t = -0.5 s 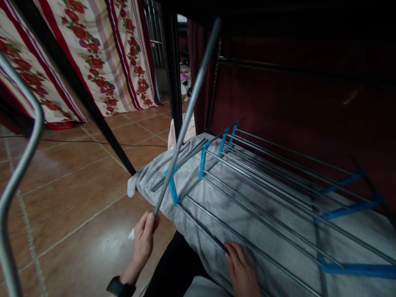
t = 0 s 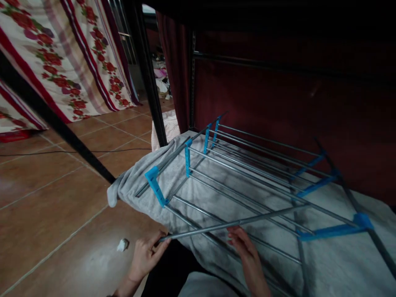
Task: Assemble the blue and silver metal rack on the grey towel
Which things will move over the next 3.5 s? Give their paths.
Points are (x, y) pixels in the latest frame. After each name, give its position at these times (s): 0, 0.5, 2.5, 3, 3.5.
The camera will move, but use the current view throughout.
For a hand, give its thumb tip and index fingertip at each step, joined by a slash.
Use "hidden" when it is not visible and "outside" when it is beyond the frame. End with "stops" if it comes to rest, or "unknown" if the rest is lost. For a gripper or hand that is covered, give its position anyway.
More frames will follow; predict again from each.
silver metal rod: (232, 224) (224, 231) (247, 220) (241, 215) (233, 209)
left hand: (169, 239)/(166, 242) (185, 233)/(183, 229) (219, 213)/(223, 213) (220, 212)/(225, 208) (217, 206)/(219, 205)
right hand: (235, 238)/(232, 231) (252, 234)/(249, 234) (278, 237)/(277, 234) (270, 231)/(265, 233) (272, 230)/(271, 232)

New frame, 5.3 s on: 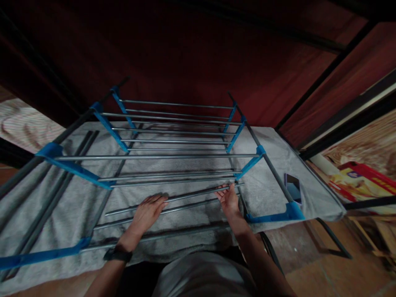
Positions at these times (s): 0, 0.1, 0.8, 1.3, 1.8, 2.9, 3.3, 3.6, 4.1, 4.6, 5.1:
right hand: (234, 182)/(225, 187) (234, 182)/(225, 188) (228, 182)/(223, 187) (213, 188)/(209, 192) (212, 188)/(207, 193) (205, 191)/(206, 193) stops

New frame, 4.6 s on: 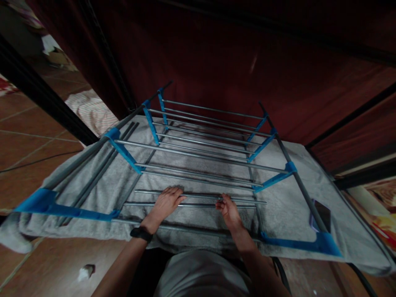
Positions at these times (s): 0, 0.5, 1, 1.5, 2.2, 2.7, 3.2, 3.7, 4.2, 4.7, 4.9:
silver metal rod: (200, 196) (199, 195) (199, 195) (199, 195) (199, 196) (199, 196) (199, 196) (200, 193) (203, 188) (205, 186) (205, 186)
right hand: (223, 195)/(222, 198) (223, 195)/(222, 197) (223, 196)/(223, 198) (223, 196)/(222, 197) (224, 196)/(222, 198) (223, 196)/(222, 198) (224, 196)/(222, 198) (240, 191)/(237, 192) (248, 184)/(246, 186) (250, 179)/(249, 181) (251, 179)/(251, 183)

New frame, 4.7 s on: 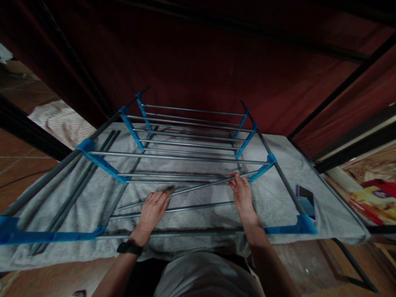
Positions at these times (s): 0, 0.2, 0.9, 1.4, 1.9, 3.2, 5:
silver metal rod: (194, 188) (194, 188) (193, 187) (186, 184) (187, 180) (195, 178) (182, 172)
left hand: (169, 199)/(171, 194) (169, 199)/(171, 194) (166, 199)/(168, 194) (164, 190)/(166, 186) (163, 187)/(166, 180) (162, 175)/(166, 170) unknown
right hand: (236, 175)/(236, 177) (238, 175)/(238, 179) (238, 175)/(238, 177) (239, 175)/(239, 178) (239, 173)/(239, 176) (238, 173)/(237, 175) (128, 176)/(130, 175)

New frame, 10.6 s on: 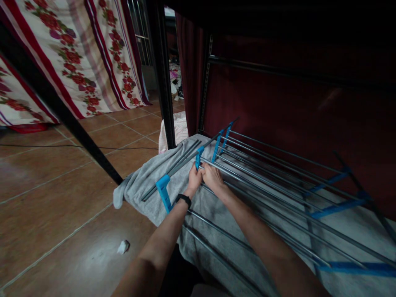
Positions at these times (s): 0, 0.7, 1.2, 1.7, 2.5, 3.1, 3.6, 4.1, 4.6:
silver metal rod: hidden (256, 208) (256, 208) (256, 209) (255, 209) (261, 209) (266, 209) (269, 205) (258, 198)

